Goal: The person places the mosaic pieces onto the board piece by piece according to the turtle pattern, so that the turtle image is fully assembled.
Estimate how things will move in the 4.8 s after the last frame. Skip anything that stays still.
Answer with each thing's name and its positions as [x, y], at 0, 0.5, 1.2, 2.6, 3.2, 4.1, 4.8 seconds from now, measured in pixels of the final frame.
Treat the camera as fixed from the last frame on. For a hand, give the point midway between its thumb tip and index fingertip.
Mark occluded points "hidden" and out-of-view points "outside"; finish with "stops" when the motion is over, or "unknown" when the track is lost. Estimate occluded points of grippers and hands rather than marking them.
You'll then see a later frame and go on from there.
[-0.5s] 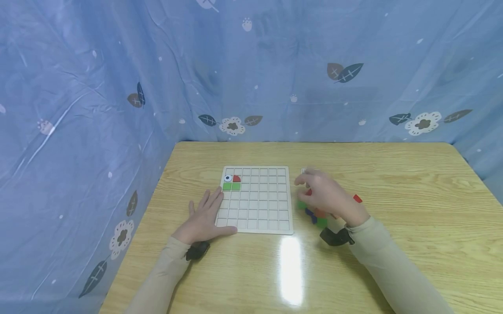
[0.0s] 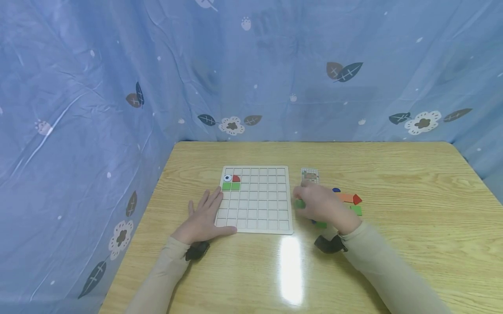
green square tile: [300, 204] [296, 207] [295, 202] [234, 193] stops
right hand: [300, 206] [296, 209] [294, 204] [233, 197] [233, 198] [241, 202] [266, 203]

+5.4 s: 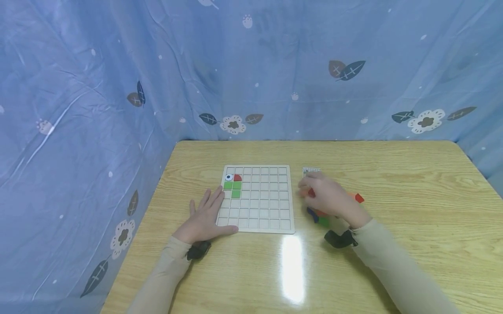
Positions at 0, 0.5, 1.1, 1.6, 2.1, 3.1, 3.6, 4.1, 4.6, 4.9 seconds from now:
red quarter-circle tile: [311, 193] [313, 192] [311, 195] [311, 197] [306, 197] [247, 200] [236, 200] stops
right hand: [305, 194] [312, 196] [313, 201] [309, 202] [306, 202] [248, 205] [237, 205] stops

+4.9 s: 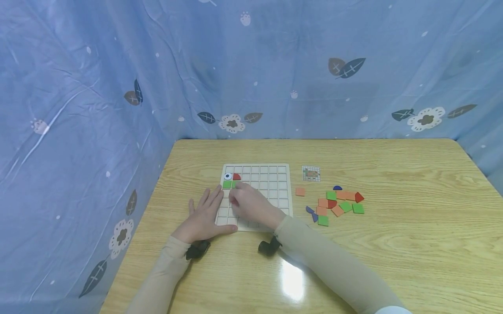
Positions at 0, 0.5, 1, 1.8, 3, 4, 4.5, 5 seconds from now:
orange square tile: [300, 192] [300, 192] [300, 192] hidden [295, 193] [245, 189] stops
right hand: [233, 204] [236, 207] [252, 203] [288, 191] [295, 198] [245, 196] stops

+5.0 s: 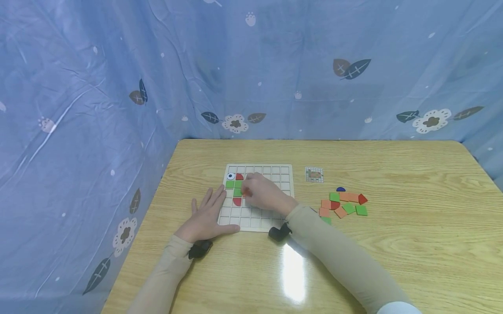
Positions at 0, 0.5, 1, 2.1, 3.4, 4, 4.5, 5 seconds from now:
orange square tile: [325, 204] [325, 204] [325, 204] [325, 204] [312, 201] [263, 199] [246, 200] [245, 201]
right hand: [247, 198] [248, 199] [268, 201] [325, 208] [310, 207] [265, 207] [247, 207] [245, 207]

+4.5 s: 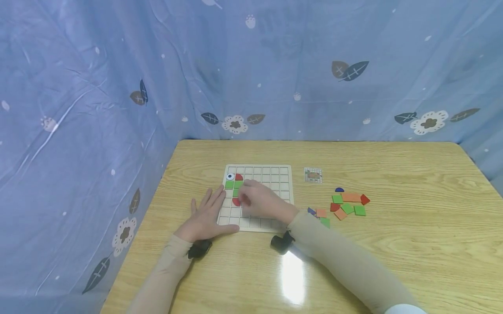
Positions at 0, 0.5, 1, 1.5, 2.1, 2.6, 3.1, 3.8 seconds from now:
right hand: [246, 207] [244, 208] [245, 207] [252, 207] [279, 203] [304, 200] [330, 197] [347, 200]

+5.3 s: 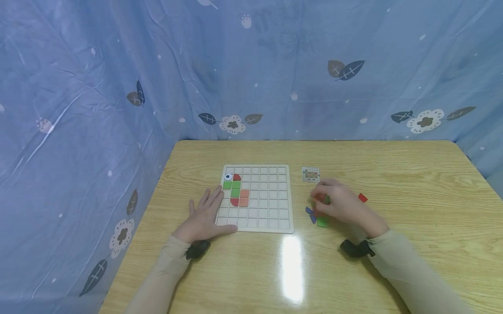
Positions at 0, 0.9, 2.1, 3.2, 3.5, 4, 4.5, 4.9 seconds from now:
orange square tile: [321, 197] [265, 191] [254, 192] stops
right hand: [316, 203] [263, 197] [252, 197] [270, 196] [287, 194] [317, 195] [331, 201] [334, 202]

